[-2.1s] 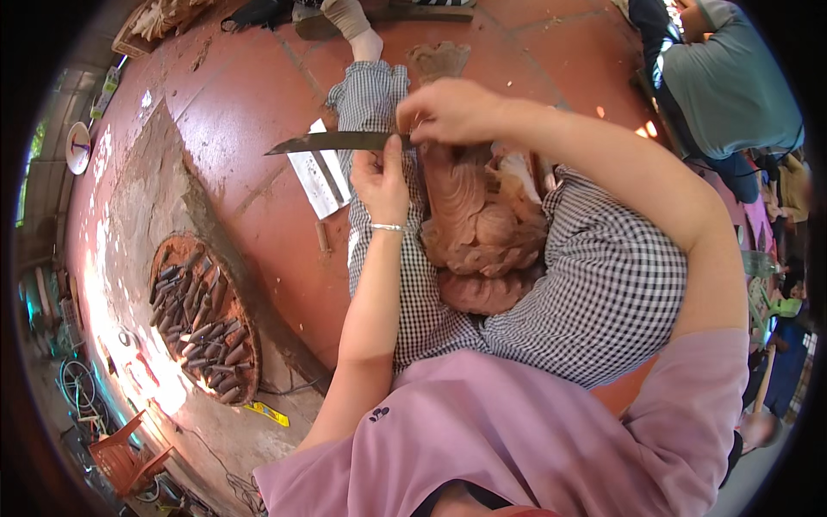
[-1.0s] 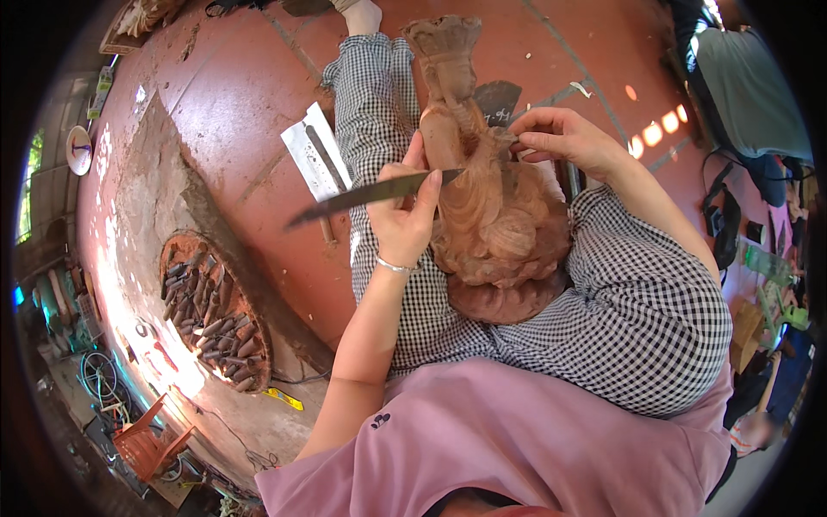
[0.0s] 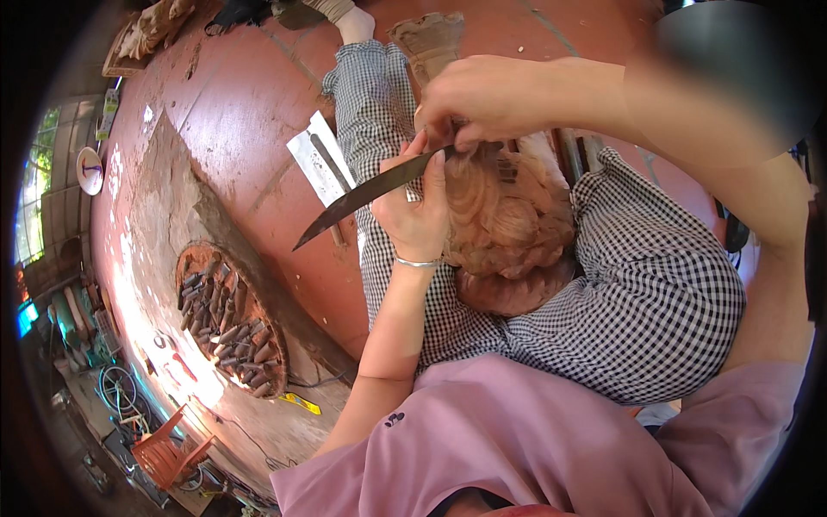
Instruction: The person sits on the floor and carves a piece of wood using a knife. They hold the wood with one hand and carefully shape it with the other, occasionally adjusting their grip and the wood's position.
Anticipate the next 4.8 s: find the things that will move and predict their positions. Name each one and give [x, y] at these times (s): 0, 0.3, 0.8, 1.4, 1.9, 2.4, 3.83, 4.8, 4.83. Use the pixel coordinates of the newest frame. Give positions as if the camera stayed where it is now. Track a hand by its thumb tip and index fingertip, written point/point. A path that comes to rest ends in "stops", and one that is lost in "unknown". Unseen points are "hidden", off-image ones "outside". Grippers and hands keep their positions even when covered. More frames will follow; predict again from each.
long steel carving knife: [372, 190] [377, 190] [364, 185] [353, 198] [367, 214] [346, 188] [379, 165] [351, 182] [354, 186]
left hand: [434, 155]/[420, 147] [441, 162]/[430, 158] [423, 162]/[411, 153] [409, 169]/[407, 173] [425, 183]/[415, 182] [411, 169]/[402, 165] [432, 158]/[425, 158] [418, 165]/[408, 161] [421, 169]/[412, 165]
right hand: [470, 148]/[456, 134] [449, 158]/[433, 154] [442, 155]/[428, 154] [427, 170]/[420, 163] [433, 184]/[427, 176] [413, 174]/[407, 164] [452, 152]/[436, 142] [438, 156]/[427, 154] [440, 159]/[426, 156]

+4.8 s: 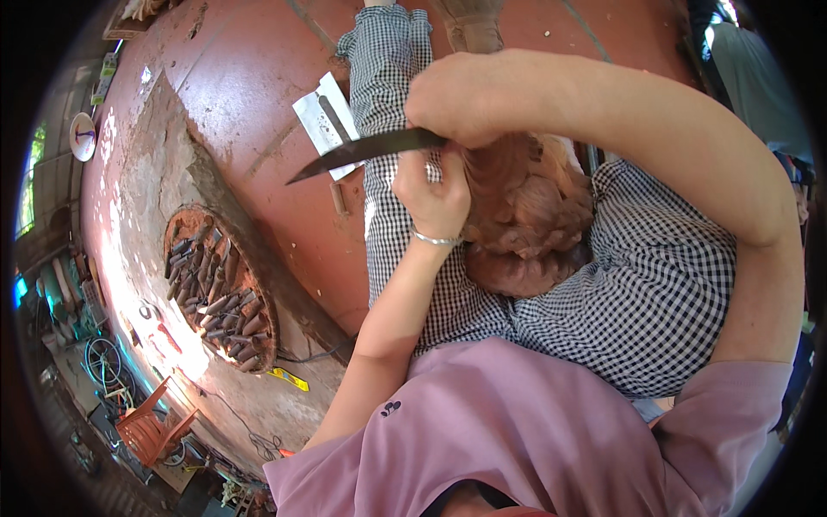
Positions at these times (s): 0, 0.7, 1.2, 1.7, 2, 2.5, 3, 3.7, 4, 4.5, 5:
long steel carving knife: [372, 146] [375, 140] [483, 36] [503, 51] [515, 46] [508, 70] [485, 62] [464, 86] [465, 81] [439, 77] [419, 110]
left hand: [446, 136]/[437, 130] [448, 133]/[435, 126] [455, 104]/[450, 91] [476, 118]/[469, 111] [478, 108]/[469, 104] [475, 120]/[465, 118] [472, 117]/[462, 109] [465, 120]/[459, 117] [461, 118]/[455, 113] [462, 108]/[453, 104] [473, 121]/[459, 118]
right hand: [467, 128]/[452, 123] [461, 123]/[451, 116] [491, 88]/[478, 73] [491, 116]/[488, 94] [502, 98]/[485, 82] [497, 112]/[487, 106] [491, 108]/[482, 98] [489, 121]/[480, 101] [486, 115]/[481, 101] [481, 107]/[468, 95] [480, 119]/[467, 111]

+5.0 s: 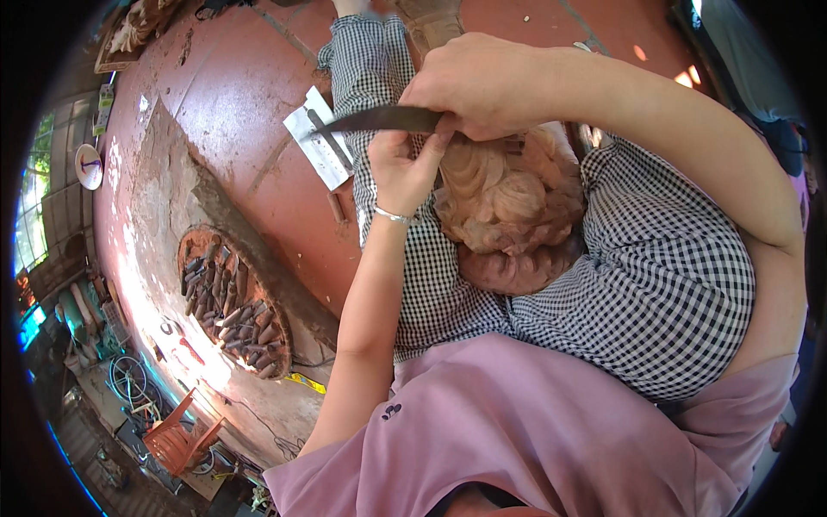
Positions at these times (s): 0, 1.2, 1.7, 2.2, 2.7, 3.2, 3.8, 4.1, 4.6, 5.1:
long steel carving knife: [388, 119] [342, 81] [489, 15] [530, 6] [446, 5] [403, 34] [409, 31] [401, 34] [398, 48] [403, 42]
left hand: [446, 121]/[432, 119] [425, 102]/[417, 101] [451, 109]/[415, 76] [423, 92]/[418, 73] [417, 69]/[421, 61] [438, 84]/[431, 87] [439, 68]/[432, 76] [429, 61]/[420, 68] [424, 67]/[421, 76] [427, 61]/[426, 71]
right hand: [447, 120]/[434, 113] [430, 98]/[421, 90] [488, 12]/[484, 11] [510, 32]/[513, 27] [435, 50]/[444, 42] outside outside outside outside/[318, 18] outside/[313, 4]

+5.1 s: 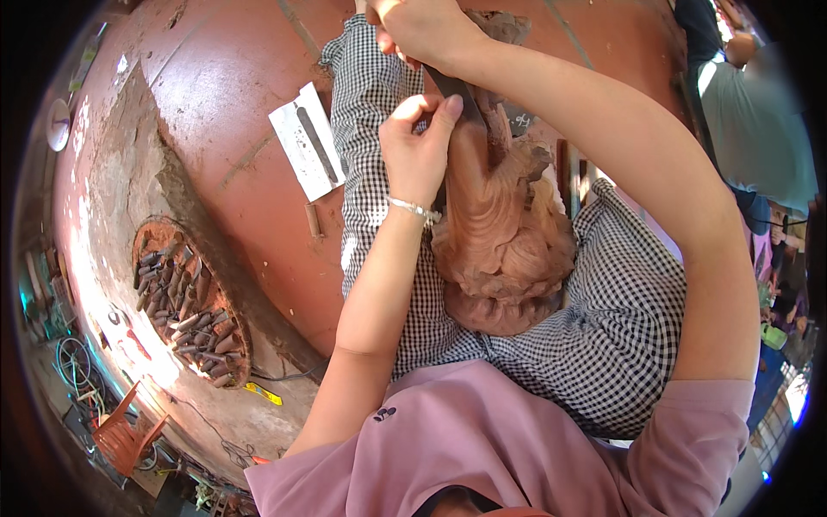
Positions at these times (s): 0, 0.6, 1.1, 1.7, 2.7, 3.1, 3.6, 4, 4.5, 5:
long steel carving knife: [439, 74] [451, 72] [448, 82] [280, 132] hidden hidden hidden hidden [312, 127] [312, 127]
carved wooden statue: [498, 209] [497, 210] [494, 210] [489, 204] [489, 204] [479, 199] [474, 194] [482, 188] [478, 194] [475, 199]
left hand: [455, 98]/[449, 107] [461, 96]/[452, 105] [463, 107]/[455, 109] [302, 128]/[302, 136] [386, 352]/[378, 351] [387, 375]/[382, 371] [402, 373]/[399, 372] [387, 394]/[385, 391] [458, 478]/[461, 464] [354, 83]/[340, 61]
right hand: outside/[355, 2] outside/[385, 9] outside/[392, 9] [527, 76]/[527, 72] [654, 296]/[660, 276] [446, 304]/[446, 278] [462, 249]/[495, 215] [483, 232]/[516, 202] [492, 237]/[523, 207] [471, 245]/[501, 210]

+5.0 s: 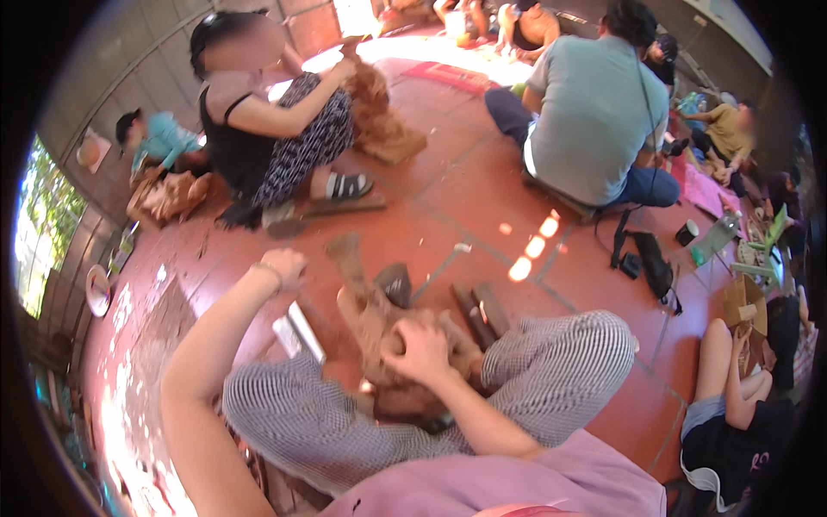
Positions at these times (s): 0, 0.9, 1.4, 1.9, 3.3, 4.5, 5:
dark block with white writing: [394, 284] [394, 284] [384, 267] [348, 284] [361, 277] stops
left hand: [305, 286]/[299, 278] [370, 324]/[373, 306] [365, 304]/[360, 289] [360, 304]/[353, 280] [370, 326]/[386, 343] [289, 332]/[288, 335] [310, 340]/[305, 348]
right hand: [384, 354]/[396, 331] [377, 372]/[386, 337] [386, 367]/[395, 332] [389, 345]/[399, 317] [439, 334]/[447, 309] [439, 337]/[443, 325] [434, 341]/[437, 327]

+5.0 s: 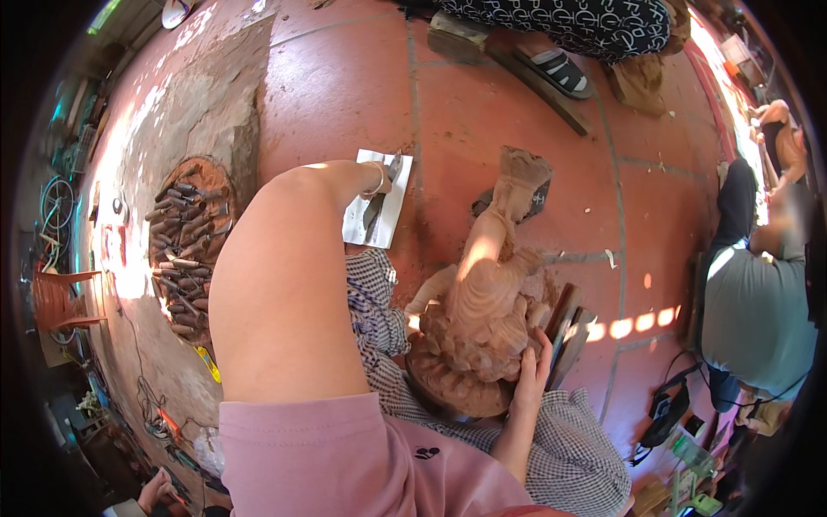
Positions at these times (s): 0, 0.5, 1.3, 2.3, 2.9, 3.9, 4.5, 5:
long steel carving knife: [382, 194] [410, 173] [569, 285] [551, 226] [491, 235] [455, 256] [454, 265] [452, 240]
carved wooden statue: [488, 295] [483, 295] [499, 329] [489, 304] [490, 300] [491, 302] [496, 307] [501, 302]
left hand: [388, 190]/[375, 193] [407, 163]/[412, 159] [544, 222]/[546, 209] [515, 218]/[514, 200] [492, 226]/[487, 217] [467, 237]/[470, 223] [473, 253]/[477, 236] [476, 238]/[477, 225]
right hand: [526, 349]/[537, 329] [527, 340]/[532, 324] [573, 293]/[576, 274] [501, 234]/[501, 212] [498, 249]/[486, 223] [484, 239]/[471, 221] [494, 260]/[483, 245] [499, 252]/[485, 234]

